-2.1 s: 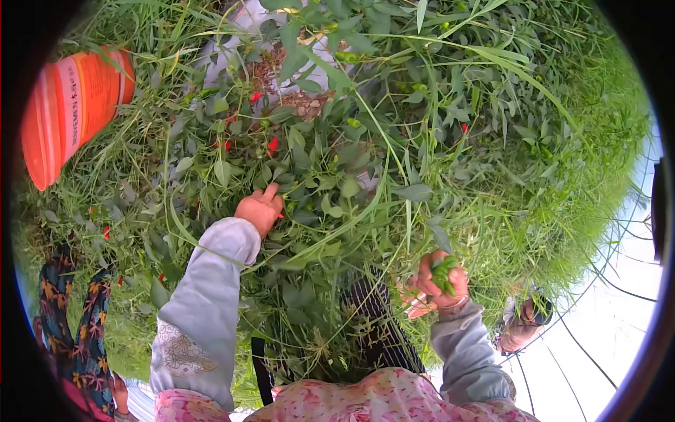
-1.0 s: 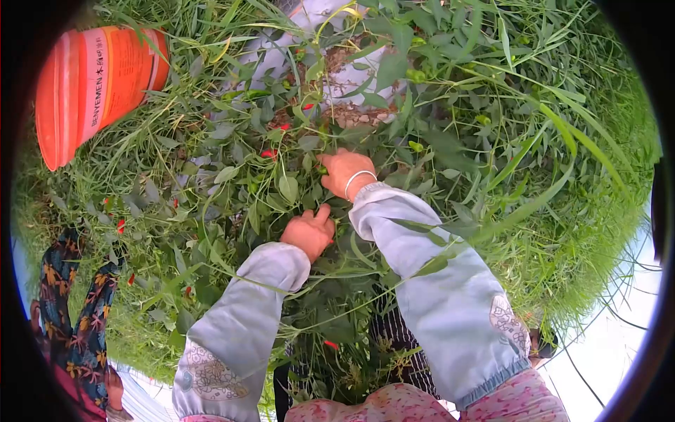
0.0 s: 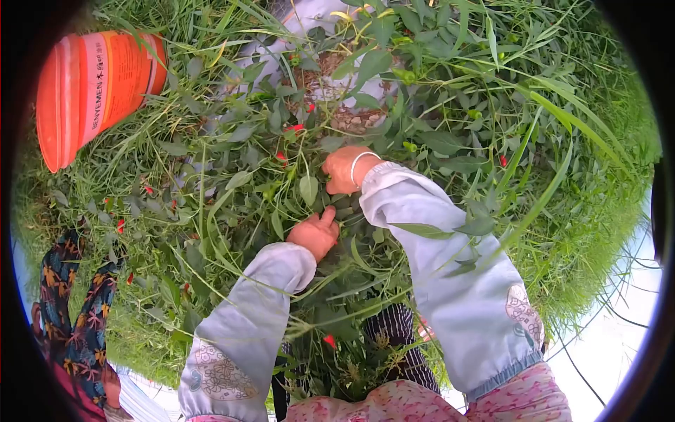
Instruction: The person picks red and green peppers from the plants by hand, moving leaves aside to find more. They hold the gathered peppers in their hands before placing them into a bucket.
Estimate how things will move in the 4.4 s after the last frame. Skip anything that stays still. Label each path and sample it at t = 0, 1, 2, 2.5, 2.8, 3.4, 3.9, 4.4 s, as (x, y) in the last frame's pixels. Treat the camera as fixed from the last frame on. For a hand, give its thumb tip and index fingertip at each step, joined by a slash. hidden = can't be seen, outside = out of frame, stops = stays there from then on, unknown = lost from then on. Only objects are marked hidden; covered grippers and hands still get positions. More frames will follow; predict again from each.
handful of mostly green peppers: hidden (468, 380) (530, 419) (486, 372) hidden hidden hidden hidden
left hand: (327, 239)/(327, 229) (331, 341)/(329, 321) (554, 410)/(560, 404) (492, 385)/(502, 369) (513, 356)/(515, 346) (362, 338)/(361, 316) (288, 81)/(282, 70) (298, 157)/(301, 143)
right hand: (332, 189)/(334, 181) (498, 355)/(489, 354) (537, 404)/(544, 396) (479, 373)/(480, 362) (465, 356)/(459, 348) (582, 354)/(587, 340) (351, 203)/(340, 180) (359, 137)/(348, 124)

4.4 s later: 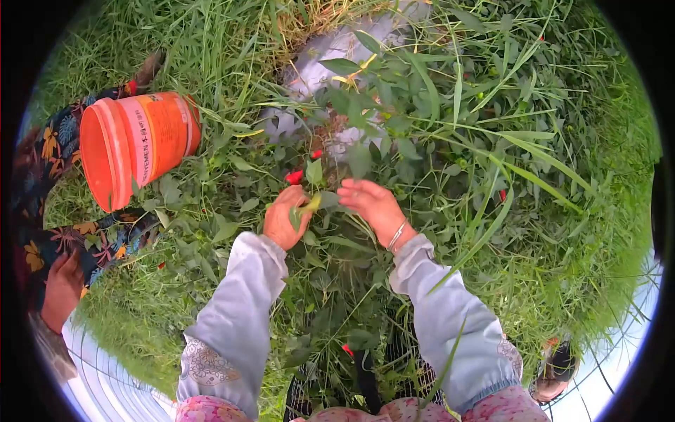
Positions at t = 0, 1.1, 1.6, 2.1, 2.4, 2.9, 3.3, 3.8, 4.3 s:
handful of red and green peppers: hidden hidden hidden hidden hidden hidden (295, 234) (259, 208) (270, 179)
red pepper: (294, 177) (294, 177) (289, 206) (289, 230) (295, 244) (297, 252) (299, 257) stops
left hand: (306, 213)/(308, 202) (321, 268)/(326, 253) (329, 269)/(330, 258) (316, 267)/(317, 251) (291, 275)/(299, 265) (289, 231)/(286, 221) (297, 239)/(292, 230) (276, 213)/(269, 215) (268, 189)/(264, 174)
right hand: (352, 195)/(344, 184) (320, 238)/(322, 240) (296, 214)/(307, 206) (292, 240)/(301, 227) (299, 256)/(301, 240) (304, 269)/(303, 247) stops

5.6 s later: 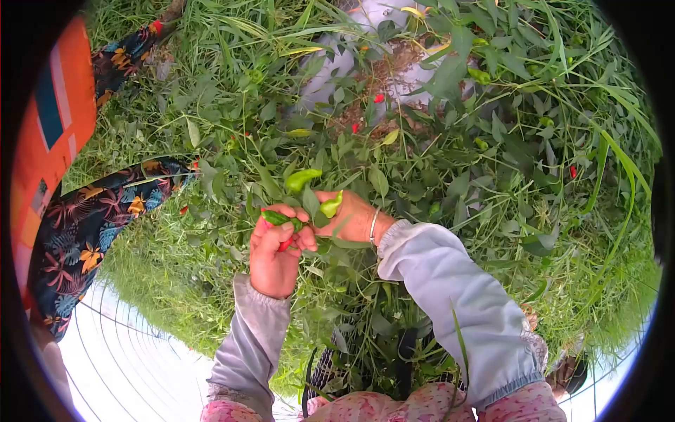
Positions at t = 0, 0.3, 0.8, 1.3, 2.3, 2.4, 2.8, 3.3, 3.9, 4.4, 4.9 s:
handful of red and green peppers: (281, 225) (290, 234) (305, 200) (294, 257) (359, 126) (363, 142) (368, 175) (322, 177) hidden hidden hidden
red pepper: hidden hidden hidden hidden (395, 175) (420, 166) hidden hidden hidden hidden hidden
leafy pepper branch: hidden hidden hidden hidden (380, 98) (386, 104) (390, 115) (506, 131) hidden hidden hidden
left hand: (285, 228)/(290, 214) (309, 238)/(306, 233) (314, 209)/(301, 200) (309, 270)/(309, 254) (371, 139)/(371, 123) (373, 155)/(375, 136) (374, 181)/(378, 161) (337, 187)/(333, 163) unknown
right hand: (313, 229)/(309, 210) (321, 233)/(328, 230) (328, 237)/(340, 234) (338, 234)/(339, 227) (386, 186)/(377, 164) (418, 151)/(411, 131) (402, 114)/(402, 111) (508, 188)/(491, 172) unknown

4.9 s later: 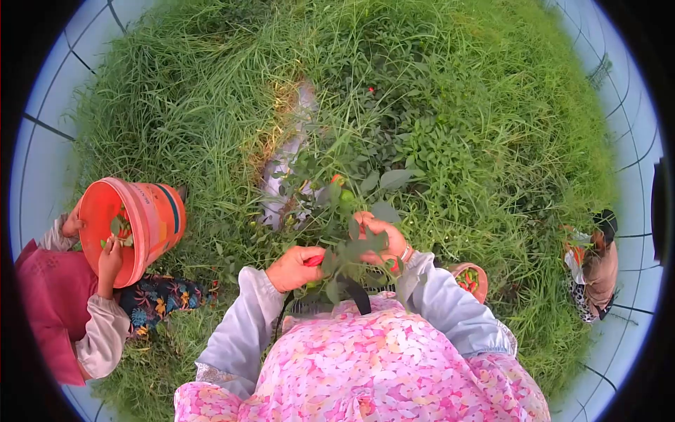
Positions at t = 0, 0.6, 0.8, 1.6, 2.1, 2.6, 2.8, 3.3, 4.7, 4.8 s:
handful of red and green peppers: (313, 263) (276, 238) (267, 232) (284, 241) (264, 242) (271, 239) (275, 244) (287, 242) (293, 255) (294, 255)
leafy pepper branch: (351, 230) (316, 233) (310, 231) (301, 241) (299, 233) (301, 237) (298, 237) (312, 237) (326, 179) (323, 173)
left hand: (324, 273)/(331, 262) (273, 250)/(270, 241) (278, 238)/(274, 219) (288, 236)/(287, 224) (263, 225)/(267, 215) (273, 223)/(272, 209) (280, 227)/(279, 203) (288, 228)/(291, 220) (293, 240)/(301, 233) (294, 238)/(302, 232)
right hand: (367, 219)/(357, 222) (333, 225)/(324, 227) (329, 223)/(318, 226) (306, 230)/(300, 239) (311, 229)/(301, 238) (307, 233)/(298, 241) (300, 239)/(292, 246) (305, 239)/(296, 247) (329, 194)/(324, 188) (325, 196)/(320, 191)

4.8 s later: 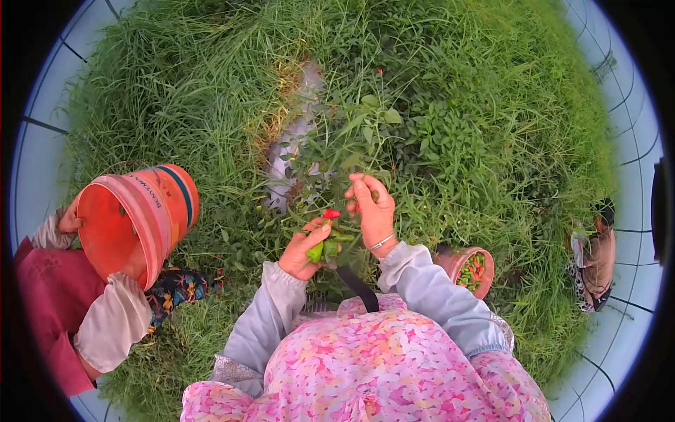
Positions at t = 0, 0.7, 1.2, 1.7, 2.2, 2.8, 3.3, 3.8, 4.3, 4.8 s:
handful of red and green peppers: (324, 246) (321, 246) (333, 286) (319, 276) (310, 279) (298, 267) (313, 268) (284, 254) (281, 220) (301, 205)
leafy pepper branch: (356, 158) (345, 170) (355, 220) (334, 233) (325, 252) (326, 234) hidden hidden hidden hidden
left hand: (324, 228)/(331, 221) (322, 227)/(330, 221) (345, 273)/(352, 271) (335, 265)/(340, 261) (325, 271)/(325, 268) (313, 252)/(314, 256) (326, 258)/(335, 256) (293, 238)/(305, 235) (281, 204)/(293, 198) (299, 185)/(311, 180)
right hand: (359, 183)/(353, 177) (347, 196)/(341, 190) (374, 175)/(369, 172) (344, 233)/(340, 238) (314, 257)/(318, 242) (313, 223)/(312, 224) (349, 211)/(348, 207) (330, 221)/(331, 214) (339, 201)/(326, 188) (359, 210)/(355, 193)

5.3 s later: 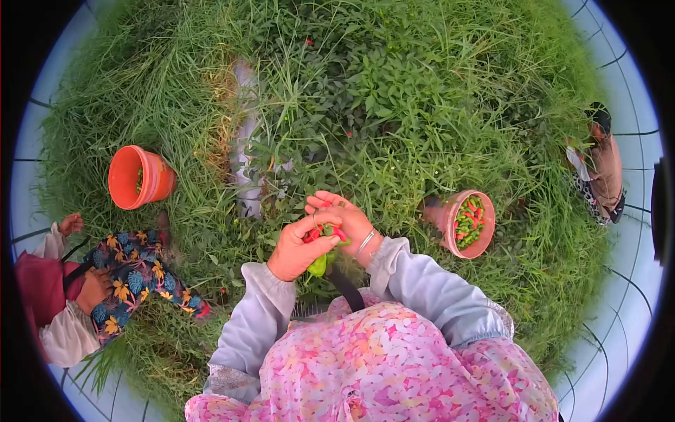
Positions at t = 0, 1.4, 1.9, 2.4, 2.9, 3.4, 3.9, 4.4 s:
handful of red and green peppers: (322, 248) (427, 205) (491, 220) hidden hidden hidden hidden hidden
left hand: (334, 242)/(338, 223) (436, 207)/(436, 205) (495, 226)/(489, 217) (451, 212)/(449, 213) (471, 210)/(476, 202) (473, 222)/(471, 219) (473, 218)/(472, 217) (359, 161)/(350, 150)
right hand: (326, 209)/(319, 194) (440, 209)/(437, 202) (493, 232)/(490, 232) (464, 211)/(464, 213) (481, 217)/(478, 218) (481, 218)/(479, 219) (474, 237)/(472, 238) (416, 184)/(413, 182)

